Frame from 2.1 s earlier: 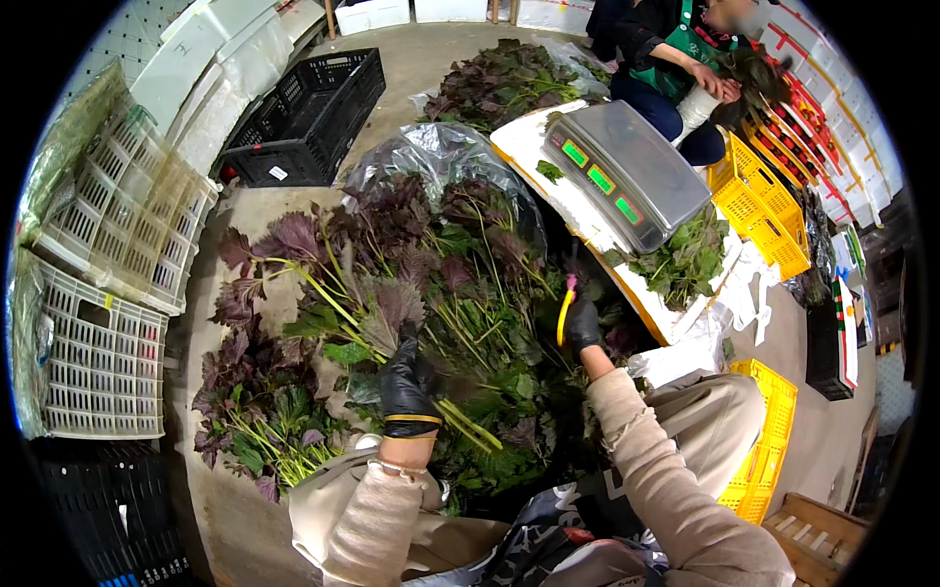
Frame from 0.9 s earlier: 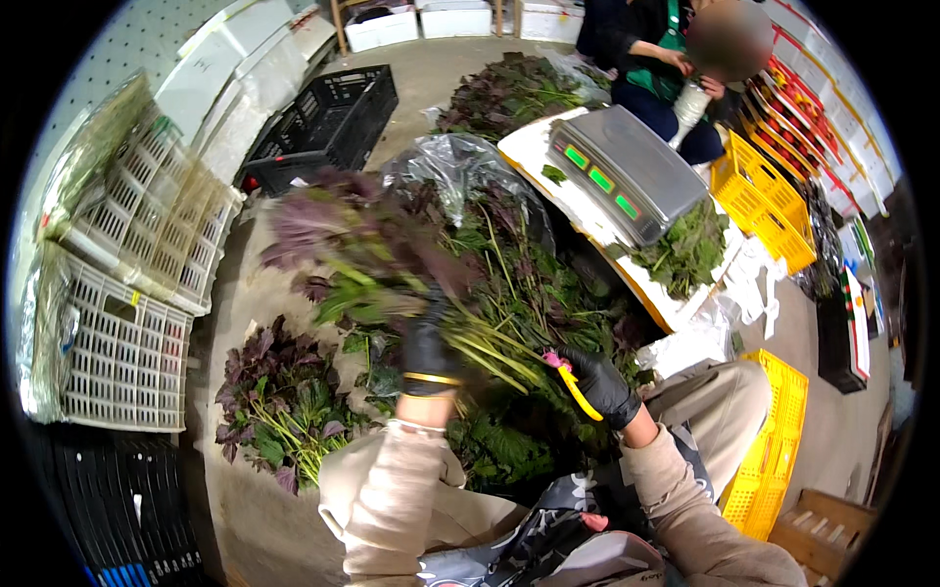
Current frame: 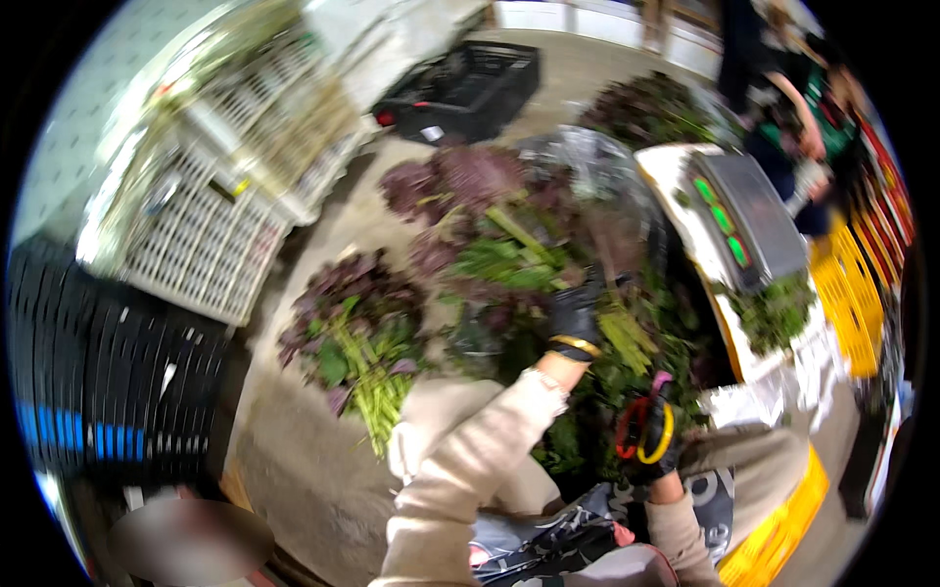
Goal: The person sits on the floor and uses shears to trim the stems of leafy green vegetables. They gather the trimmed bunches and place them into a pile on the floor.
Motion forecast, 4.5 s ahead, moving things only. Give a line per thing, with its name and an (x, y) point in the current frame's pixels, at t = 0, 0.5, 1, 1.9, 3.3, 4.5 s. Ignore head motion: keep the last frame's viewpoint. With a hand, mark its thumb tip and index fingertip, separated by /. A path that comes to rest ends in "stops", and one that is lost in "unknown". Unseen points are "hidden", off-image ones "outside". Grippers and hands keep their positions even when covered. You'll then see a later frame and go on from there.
shears with yellow and red handles: (655, 402) (663, 402) (661, 374) (630, 342) (654, 335) (760, 282)
bunch of purple-green leafy stems: (521, 249) (309, 263) (347, 350) (358, 326) stops
bunch of purple-green leafy stems: hidden hidden hidden hidden (517, 288) (530, 262)
left hand: (586, 289)/(584, 266) (328, 287)/(338, 281) (361, 394)/(361, 390) (534, 315)/(529, 300) (535, 278)/(547, 277) (551, 265)/(567, 272)
right hand: (648, 403)/(638, 417) (668, 397)/(654, 405) (651, 376)/(656, 365) (628, 339)/(633, 338) (650, 335)/(653, 331) (756, 261)/(768, 256)

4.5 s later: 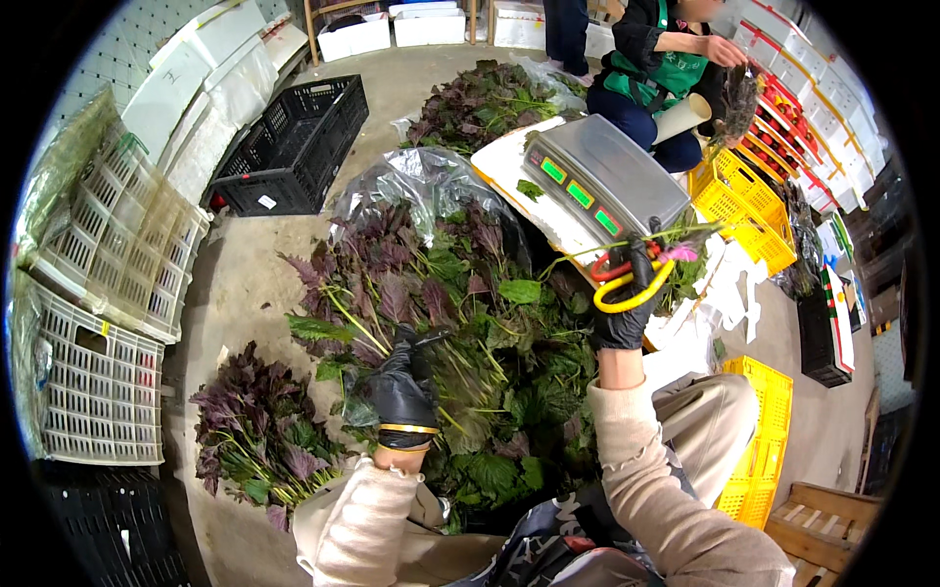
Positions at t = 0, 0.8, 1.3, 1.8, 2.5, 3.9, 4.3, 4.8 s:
shears with yellow and red handles: (646, 266) (541, 190) (548, 339) (532, 409) (522, 458) (508, 493) (519, 339) (525, 295)
bunch of purple-green leafy stems: (374, 340) (381, 331) (322, 344) (308, 341) (408, 350) (409, 375) (389, 355) (375, 354)
left hand: (397, 335)/(417, 336) (414, 325)/(446, 306) (346, 327)/(363, 294) (374, 326)/(377, 306) (432, 379)/(460, 361) (443, 398)/(458, 402) (426, 375)/(443, 374) (427, 378)/(442, 386)
right hand: (635, 246)/(648, 233) (501, 188)/(521, 151) (526, 346)/(530, 328) (536, 403)/(521, 400) (519, 496)/(505, 466) (511, 478)/(494, 492) (509, 348)/(515, 341) (520, 312)/(523, 311)

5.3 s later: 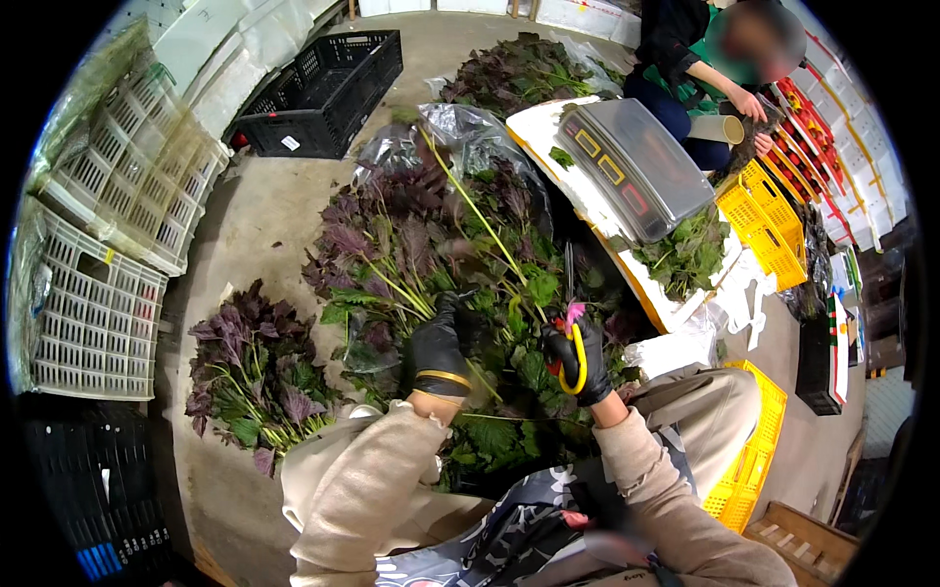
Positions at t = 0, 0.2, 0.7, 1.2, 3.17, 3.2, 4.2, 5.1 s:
shears with yellow and red handles: (571, 327) (572, 334) (562, 347) (564, 323) (534, 304) (534, 302) (647, 289) (712, 263)
bunch of purple-green leafy stems: (404, 291) (409, 291) (405, 280) (400, 259) hidden hidden (427, 271) (399, 277)
left hand: (442, 292)/(463, 311) (442, 300)/(462, 306) (460, 286)/(474, 295) (481, 295)/(480, 292) (526, 296)/(523, 285) (522, 295)/(520, 284) (476, 284)/(480, 263) (428, 273)/(435, 256)
right hand: (549, 332)/(546, 327) (547, 351)/(546, 346) (544, 358)/(545, 354) (539, 341)/(542, 303) (537, 304)/(542, 273) (541, 303)/(546, 275) (633, 288)/(637, 272) (710, 266)/(711, 261)

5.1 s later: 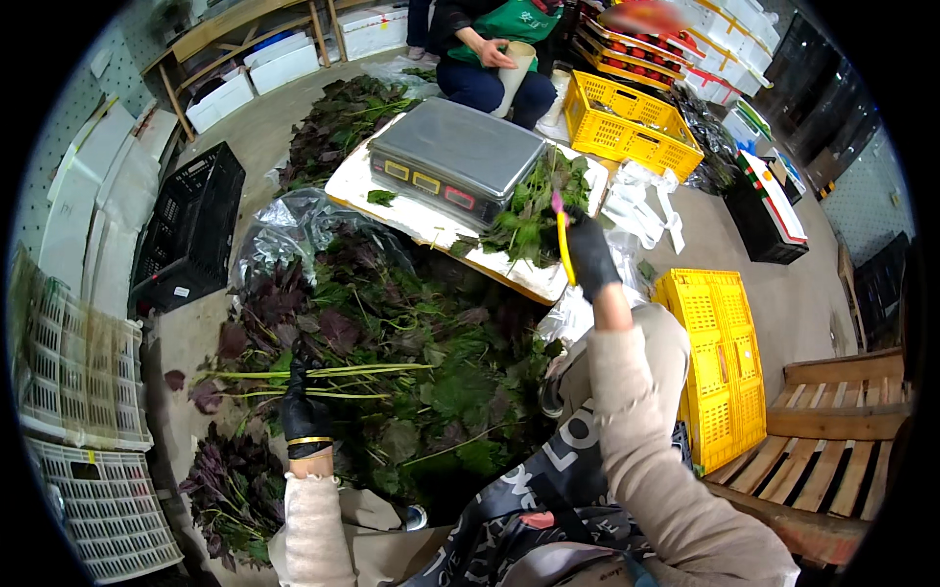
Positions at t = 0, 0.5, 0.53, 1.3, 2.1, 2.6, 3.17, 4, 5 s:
shears with yellow and red handles: (560, 217) (455, 391) (446, 396) (414, 355) (415, 347) (455, 337) (481, 324) (507, 299) (442, 339)
bunch of purple-green leafy stems: (279, 382) (265, 384) (264, 385) (227, 426) (216, 418) (228, 408) (228, 399) (239, 387) (243, 393)
left hand: (298, 368)/(300, 350) (293, 372)/(289, 350) (302, 373)/(295, 350) (249, 413)/(252, 392) (253, 410)/(254, 386) (261, 402)/(263, 379) (265, 399)/(268, 374) (275, 386)/(278, 364) (276, 389)/(280, 368)
right hand: (557, 222)/(560, 215) (451, 402)/(435, 389) (443, 410)/(427, 390) (408, 359)/(410, 351) (420, 346)/(415, 333) (455, 335)/(458, 328) (474, 335)/(471, 315) (496, 291)/(510, 288) (440, 351)/(445, 356)

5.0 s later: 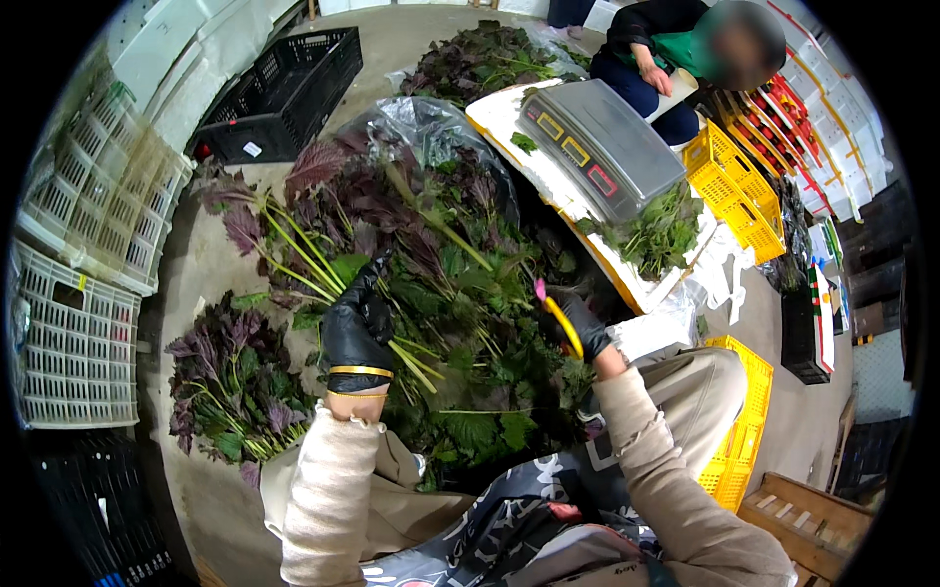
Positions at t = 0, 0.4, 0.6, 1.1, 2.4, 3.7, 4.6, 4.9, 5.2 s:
shears with yellow and red handles: (546, 301) (555, 327) (537, 345) (696, 269) (592, 312) (484, 349) (580, 317) (624, 292) (523, 319)
bunch of purple-green leafy stems: (316, 271) (330, 274) (344, 253) (315, 274) (290, 290) (296, 295) (312, 288) (318, 283) (380, 284)
left hand: (362, 282)/(375, 260) (382, 268)/(396, 254) (382, 265)/(400, 245) (350, 267)/(362, 247) (330, 273)/(339, 256) (343, 301)/(348, 272) (359, 301)/(369, 274) (368, 292)/(376, 278) (416, 301)/(438, 301)
right hand: (540, 312)/(541, 319) (542, 345)/(536, 337) (523, 369)/(519, 360) (684, 277)/(675, 276) (581, 319)/(580, 308) (488, 345)/(493, 341) (567, 318)/(561, 299) (606, 297)/(599, 275) (494, 347)/(494, 330)

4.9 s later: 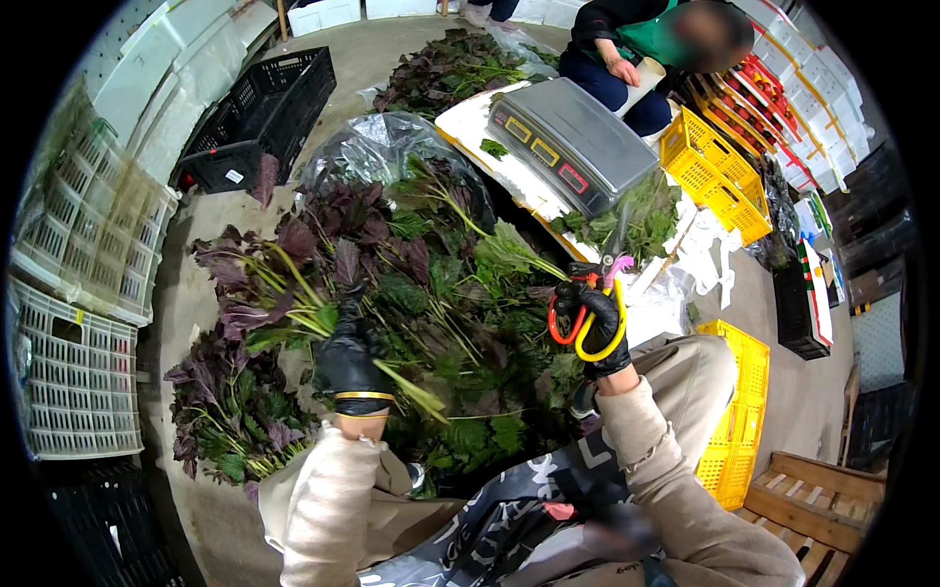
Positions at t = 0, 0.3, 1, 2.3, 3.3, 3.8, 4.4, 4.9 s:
shears with yellow and red handles: (602, 288) (502, 322) (470, 347) (508, 295) (469, 306) (524, 286) (502, 378) (463, 313)
bunch of purple-green leafy stems: (305, 301) (364, 298) (285, 305) (338, 306) (278, 322) (286, 317) (329, 275) (268, 306)
left hand: (353, 306)/(360, 293) (399, 312)/(421, 311) (312, 309)/(331, 313) (382, 314)/(394, 306) (310, 307)/(318, 306) (324, 314)/(333, 303) (363, 297)/(372, 283) (295, 307)/(305, 294)
right hand: (585, 294)/(576, 273) (476, 351)/(474, 335) (473, 343)/(476, 332) (500, 304)/(500, 293) (467, 300)/(471, 294) (501, 298)/(513, 275) (490, 386)/(489, 356) (468, 313)/(470, 303)

